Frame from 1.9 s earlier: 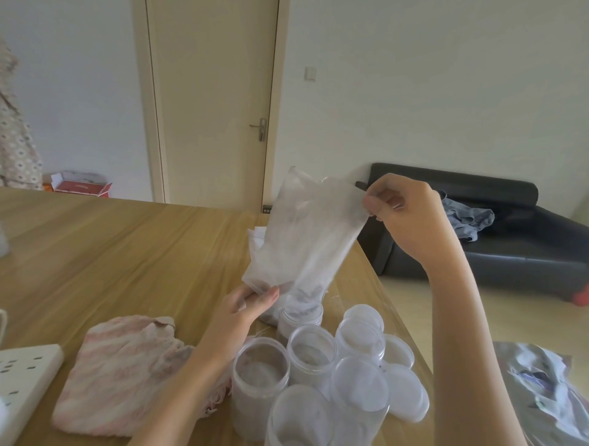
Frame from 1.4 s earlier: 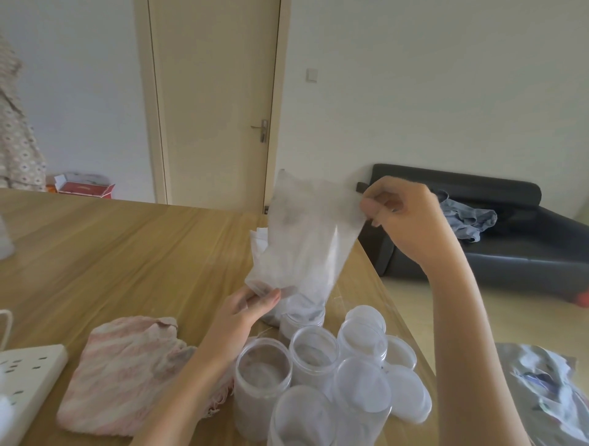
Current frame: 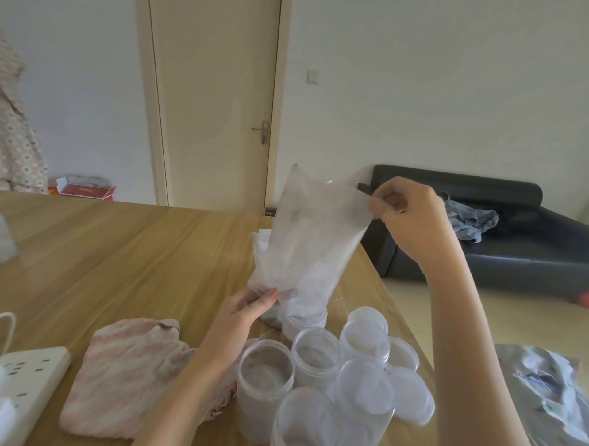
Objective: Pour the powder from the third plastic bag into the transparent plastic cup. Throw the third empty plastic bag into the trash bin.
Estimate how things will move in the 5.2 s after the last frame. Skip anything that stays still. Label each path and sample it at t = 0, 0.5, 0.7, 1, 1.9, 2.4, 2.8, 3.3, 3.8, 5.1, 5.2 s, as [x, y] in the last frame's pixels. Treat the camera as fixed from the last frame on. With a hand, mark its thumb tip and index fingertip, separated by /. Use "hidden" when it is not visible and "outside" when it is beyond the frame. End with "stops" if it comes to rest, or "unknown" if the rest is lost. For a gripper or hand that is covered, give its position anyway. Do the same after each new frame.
translucent plastic bag with powder residue: [310, 241] [315, 246] [316, 250] [317, 247] [293, 227] [325, 216] [491, 299] outside outside outside outside
left hand: [275, 289]/[286, 301] [275, 292]/[284, 305] [276, 291]/[286, 300] [277, 291]/[287, 300] [256, 277]/[261, 290] [253, 274]/[271, 284] [329, 272]/[348, 277] outside outside outside outside
right hand: [374, 201]/[370, 201] [348, 202]/[348, 181] [342, 195]/[338, 199] [347, 189]/[346, 192] [348, 211]/[351, 225] [358, 257]/[352, 267] [525, 350]/[519, 367] outside outside outside outside

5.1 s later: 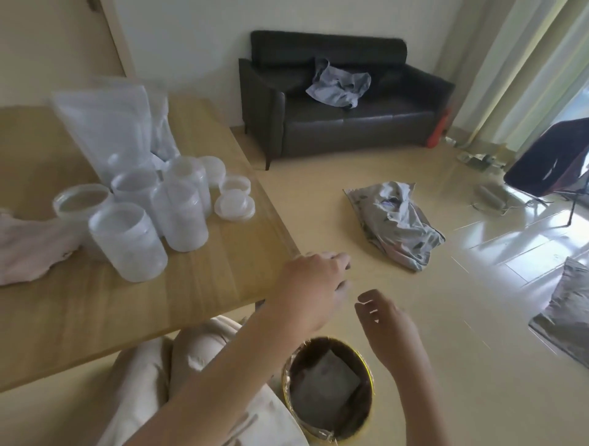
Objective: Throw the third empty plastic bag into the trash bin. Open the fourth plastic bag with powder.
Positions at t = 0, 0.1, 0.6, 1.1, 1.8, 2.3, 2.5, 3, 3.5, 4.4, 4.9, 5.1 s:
left hand: [350, 271]/[349, 258] [334, 241]/[335, 228] [188, 137]/[191, 131] [110, 97]/[117, 95] [112, 103]/[123, 126] [124, 110]/[126, 125] [123, 113]/[126, 128] [120, 112]/[122, 128] [119, 113]/[126, 122] [114, 116]/[123, 125] stops
right hand: [359, 302]/[357, 299] [351, 280]/[350, 277] [212, 157]/[213, 158] [147, 93]/[153, 102] [122, 105]/[127, 112] [124, 115]/[131, 116] [123, 115]/[129, 119] [122, 113]/[127, 118] [124, 106]/[126, 114] [121, 105]/[123, 113] [112, 108]/[124, 113] [113, 109]/[121, 114]

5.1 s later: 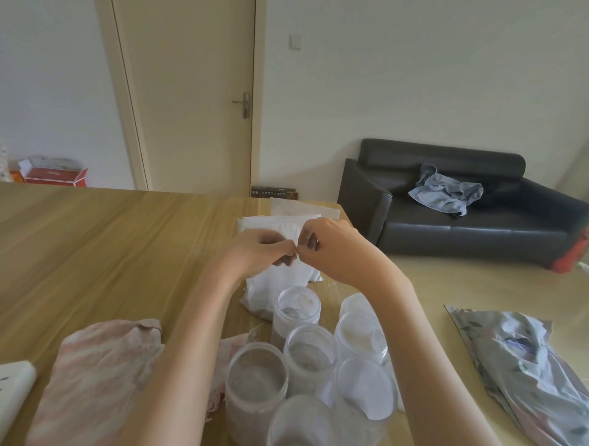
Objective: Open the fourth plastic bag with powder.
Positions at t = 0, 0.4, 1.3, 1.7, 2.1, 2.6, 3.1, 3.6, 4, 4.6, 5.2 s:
translucent plastic bag of brownish powder: [279, 280] [279, 279] [280, 278] [283, 276] [286, 275] [295, 273] [305, 267] [312, 266] [312, 268] [304, 242] [285, 215]
left hand: [294, 246]/[295, 260] [296, 242]/[297, 260] [294, 247]/[281, 265] [292, 247]/[272, 256] [301, 251]/[279, 259] [290, 236]/[290, 255] [287, 252]/[270, 270] [297, 254]/[313, 242] [313, 246]/[304, 244] [310, 211]/[293, 223] [273, 156]/[250, 195]
right hand: [295, 242]/[297, 244] [302, 237]/[297, 240] [302, 242]/[298, 247] [303, 240]/[297, 245] [325, 228]/[322, 234] [310, 235]/[308, 237] [346, 220]/[342, 228] [330, 227]/[324, 227] [329, 265]/[332, 260] [323, 202]/[312, 187] [309, 257]/[305, 241]

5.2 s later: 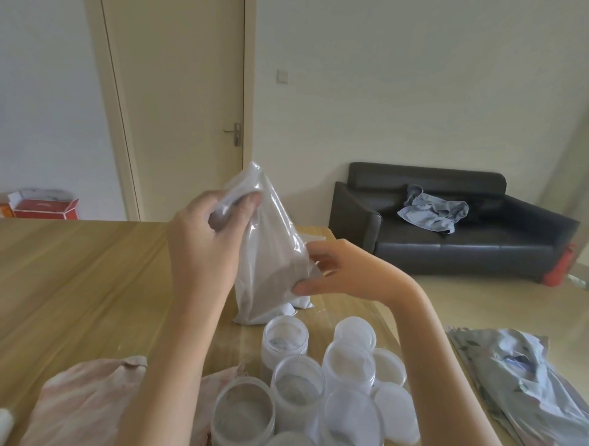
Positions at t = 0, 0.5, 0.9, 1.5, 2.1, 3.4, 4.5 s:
translucent plastic bag of brownish powder: [269, 246] [281, 254] [268, 247] [276, 244] [322, 227] [285, 238] [359, 252]
left hand: [254, 193]/[234, 229] [247, 184]/[255, 220] [240, 179]/[260, 204] [239, 179]/[247, 225] [277, 193]/[268, 223] [249, 180]/[270, 189] [306, 242]/[317, 251]
right hand: [294, 287]/[290, 270] [337, 263]/[329, 257] [323, 280]/[310, 278] [338, 256]/[328, 260] [413, 202]/[398, 201] [341, 261]/[324, 244] [417, 205]/[409, 229]

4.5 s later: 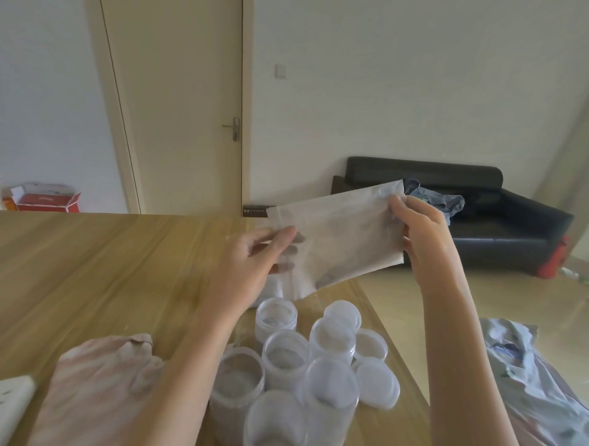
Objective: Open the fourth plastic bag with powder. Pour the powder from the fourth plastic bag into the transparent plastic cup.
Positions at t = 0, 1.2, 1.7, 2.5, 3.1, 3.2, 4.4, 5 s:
translucent plastic bag of brownish powder: [341, 237] [363, 270] [363, 271] [361, 271] [361, 273] [360, 275] [361, 280] [360, 282]
left hand: [291, 228]/[301, 236] [314, 295]/[311, 299] [317, 299]/[312, 301] [302, 296]/[314, 313] [308, 302]/[321, 322] [310, 304]/[324, 322] [308, 304]/[321, 323] [311, 305]/[321, 318]
right hand: [394, 195]/[388, 217] [424, 222]/[428, 247] [424, 218]/[423, 243] [424, 211]/[428, 236] [420, 211]/[423, 233] [420, 211]/[420, 233] [416, 213]/[418, 235] [414, 214]/[418, 236]

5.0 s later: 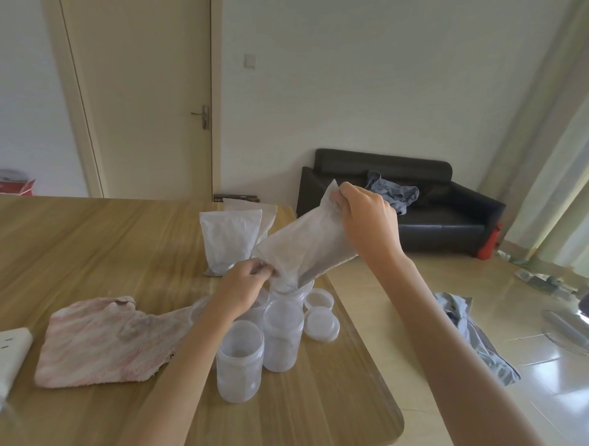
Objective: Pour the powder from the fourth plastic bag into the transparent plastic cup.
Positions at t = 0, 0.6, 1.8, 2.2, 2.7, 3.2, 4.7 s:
left hand: [270, 263]/[278, 272] [324, 223]/[309, 201] [319, 228]/[310, 233] [316, 227]/[304, 235] [316, 226]/[304, 234] [314, 227]/[304, 237] [320, 230]/[312, 236]
right hand: [343, 190]/[348, 206] [339, 197]/[340, 207] [366, 248]/[359, 253] [360, 253]/[356, 254] [358, 251]/[354, 253] [362, 249]/[357, 251] [340, 237]/[338, 232]

